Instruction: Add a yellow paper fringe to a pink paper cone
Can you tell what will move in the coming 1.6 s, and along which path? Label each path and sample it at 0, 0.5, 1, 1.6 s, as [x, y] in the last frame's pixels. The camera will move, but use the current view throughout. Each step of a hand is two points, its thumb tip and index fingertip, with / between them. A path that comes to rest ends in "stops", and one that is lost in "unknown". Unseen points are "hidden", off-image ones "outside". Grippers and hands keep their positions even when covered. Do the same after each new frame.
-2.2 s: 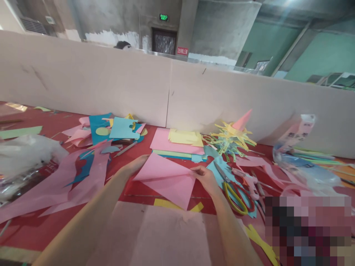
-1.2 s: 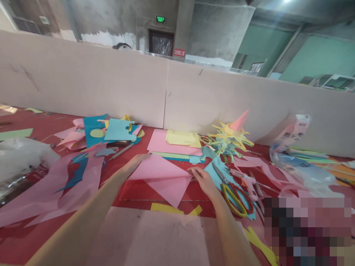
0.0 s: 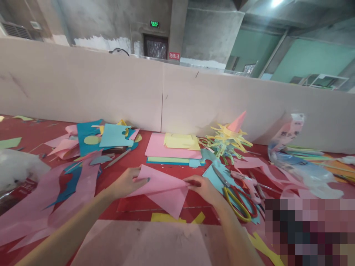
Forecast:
left hand: [149, 180]/[151, 180] [150, 184]/[150, 186] [148, 186]/[151, 185] [148, 190]/[151, 189]
right hand: [189, 187]/[184, 181] [188, 188]/[184, 181] [186, 190]/[185, 173] [182, 189]/[181, 177]

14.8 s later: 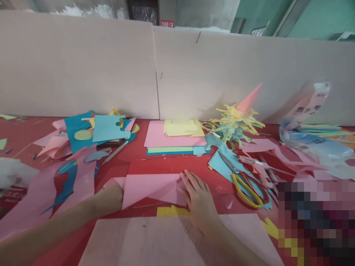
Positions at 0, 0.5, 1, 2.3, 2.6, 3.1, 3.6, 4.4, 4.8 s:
pink paper sheet: [150, 189] [149, 190] [147, 190] [139, 198] [137, 201] [134, 213] [134, 217] [133, 215] [132, 213]
right hand: [184, 188]/[181, 174] [183, 188]/[181, 175] [184, 188]/[181, 175] [186, 188]/[185, 176] [189, 188]/[186, 177] [194, 190]/[186, 179] [193, 191]/[184, 179] [193, 193]/[184, 181] [195, 195]/[183, 182]

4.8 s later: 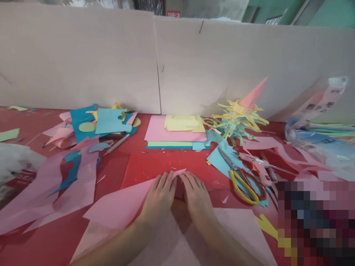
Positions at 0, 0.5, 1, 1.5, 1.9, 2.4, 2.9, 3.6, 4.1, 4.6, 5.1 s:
pink paper sheet: [130, 201] [130, 202] [131, 187] [132, 182] [133, 181] [133, 181] [132, 181] [131, 185] [131, 186] [131, 183] [132, 183]
left hand: [168, 189]/[175, 179] [167, 189]/[174, 177] [169, 184]/[175, 173] [166, 183]/[176, 173] [167, 183]/[175, 172] [165, 181]/[177, 171] [161, 181]/[174, 170] [166, 177]/[174, 171] [164, 181]/[175, 172] [167, 179]/[173, 174] [168, 181]/[174, 171]
right hand: [190, 189]/[180, 175] [191, 188]/[180, 175] [186, 186]/[180, 175] [194, 172]/[190, 170] [182, 171]/[177, 166] [182, 170]/[178, 168] [182, 169]/[178, 168] [190, 170]/[186, 163] [189, 168]/[185, 167] [182, 182]/[177, 180] [184, 182]/[180, 179]

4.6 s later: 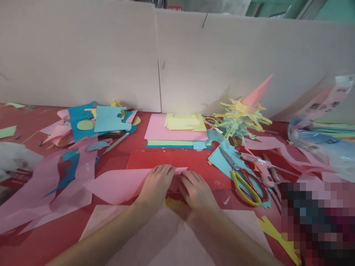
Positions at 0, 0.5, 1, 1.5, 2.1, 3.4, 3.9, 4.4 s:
right hand: [182, 183]/[178, 181] [185, 183]/[180, 179] [185, 182]/[181, 178] [183, 183]/[179, 179] [185, 178]/[179, 174] [185, 180]/[178, 174] [186, 178]/[178, 173] [185, 164]/[183, 163]

